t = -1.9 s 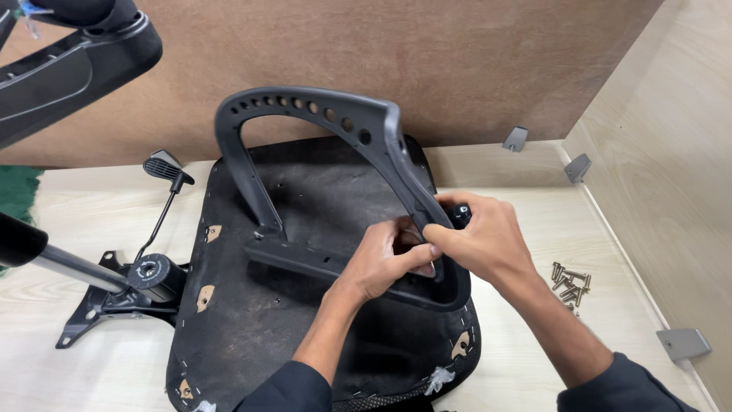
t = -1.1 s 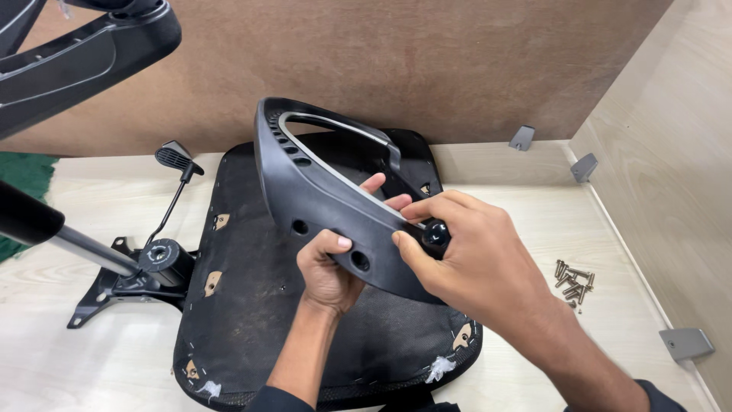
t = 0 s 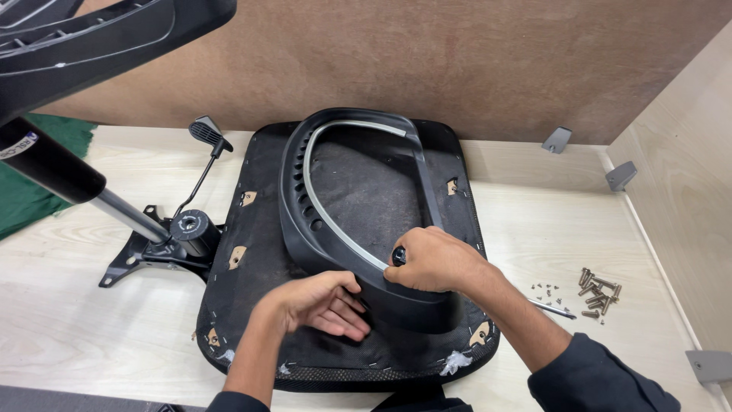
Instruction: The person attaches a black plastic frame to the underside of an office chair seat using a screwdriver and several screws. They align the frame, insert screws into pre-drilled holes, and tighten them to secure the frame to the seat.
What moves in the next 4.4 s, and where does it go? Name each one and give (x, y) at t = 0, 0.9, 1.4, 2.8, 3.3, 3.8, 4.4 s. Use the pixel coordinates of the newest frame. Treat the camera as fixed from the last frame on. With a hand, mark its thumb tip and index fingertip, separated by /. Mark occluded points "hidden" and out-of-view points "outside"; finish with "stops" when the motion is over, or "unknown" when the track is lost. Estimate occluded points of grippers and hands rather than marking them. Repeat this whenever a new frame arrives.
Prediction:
black plastic armrest frame: (311, 243) (303, 227) (293, 194) (325, 244) (321, 240) (324, 232) (296, 180)
curved silver trim strip: (309, 189) (310, 172) (308, 173) (305, 157) (301, 153) (305, 145) (311, 147)
black-handled screwdriver: (452, 275) (460, 277) (450, 276) (458, 239) (461, 262) stops
left hand: (358, 286)/(362, 314) (384, 282)/(381, 257) (336, 221)/(306, 209) (323, 179)/(306, 196) (303, 161)/(314, 171) (321, 164)/(301, 165) (369, 124)/(364, 141)
right hand: (396, 274)/(404, 274) (402, 286)/(416, 288) (376, 271)/(380, 264) (367, 231)/(383, 231) (381, 261)/(390, 257) (384, 258)/(394, 253) (387, 265)/(396, 257)

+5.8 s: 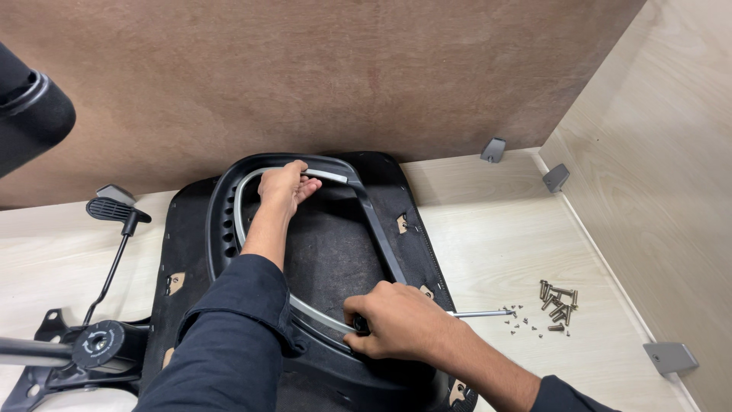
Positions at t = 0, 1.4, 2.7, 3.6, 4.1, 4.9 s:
black plastic armrest frame: (223, 246) (265, 361) (247, 380) outside hidden hidden
curved silver trim strip: (238, 204) (204, 246) (210, 315) outside hidden hidden
black-handled screwdriver: (429, 317) (428, 345) outside outside hidden hidden
left hand: (301, 166)/(305, 176) (261, 252)/(198, 271) (276, 314)/(277, 315) outside unknown
right hand: (354, 339)/(362, 331) (339, 361)/(344, 344) outside/(362, 387) outside unknown

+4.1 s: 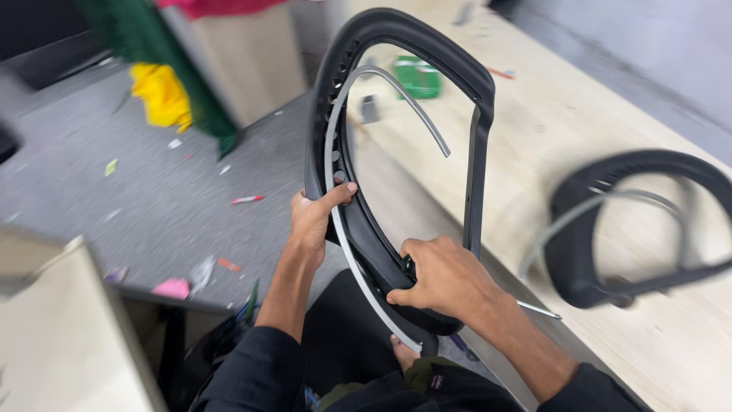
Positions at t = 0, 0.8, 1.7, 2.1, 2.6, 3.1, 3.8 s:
black plastic armrest frame: (352, 212) (540, 194) (524, 173) (621, 186) hidden hidden hidden
curved silver trim strip: (329, 160) (535, 157) (518, 149) (557, 159) hidden hidden hidden
black-handled screwdriver: (475, 288) (623, 302) (590, 262) (536, 203) (242, 291) outside outside
left hand: (353, 187)/(342, 185) (534, 171)/(518, 181) (513, 176)/(479, 160) (467, 147)/(453, 140) (134, 298)/(135, 284) outside outside
right hand: (398, 303)/(414, 266) (532, 263)/(560, 258) (515, 227)/(540, 214) (469, 185)/(492, 175) (193, 338)/(203, 301) outside outside

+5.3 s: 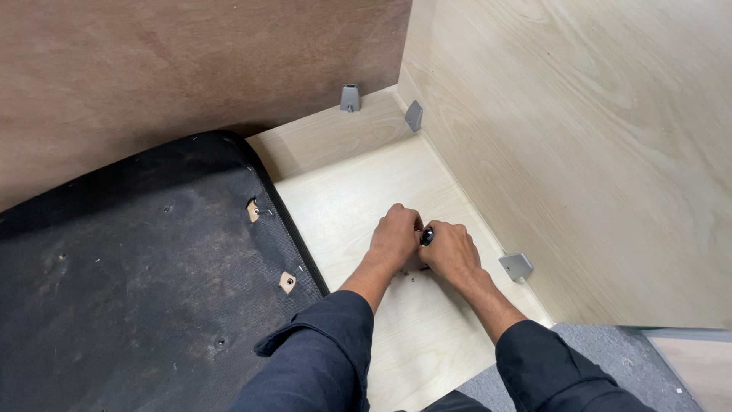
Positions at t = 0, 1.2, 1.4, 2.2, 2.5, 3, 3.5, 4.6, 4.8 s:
black-handled screwdriver: (440, 250) (442, 250) (442, 250) (444, 253) (440, 276) (399, 299) (360, 346) outside outside
small bunch of metal screws: hidden hidden hidden (417, 224) (400, 218) (352, 232) (301, 287) (323, 350) (327, 345)
left hand: (418, 232)/(417, 229) (419, 238)/(415, 233) (422, 238)/(414, 233) (411, 224)/(413, 225) (398, 218)/(403, 218) (344, 228)/(354, 230) (269, 290)/(277, 289) outside/(286, 389) (283, 411)/(289, 390)
right hand: (423, 241)/(426, 245) (427, 252)/(425, 246) (426, 251)/(424, 242) (419, 239)/(425, 230) (400, 238)/(404, 225) (340, 272)/(344, 257) (291, 333)/(304, 322) outside/(280, 401) outside/(289, 400)

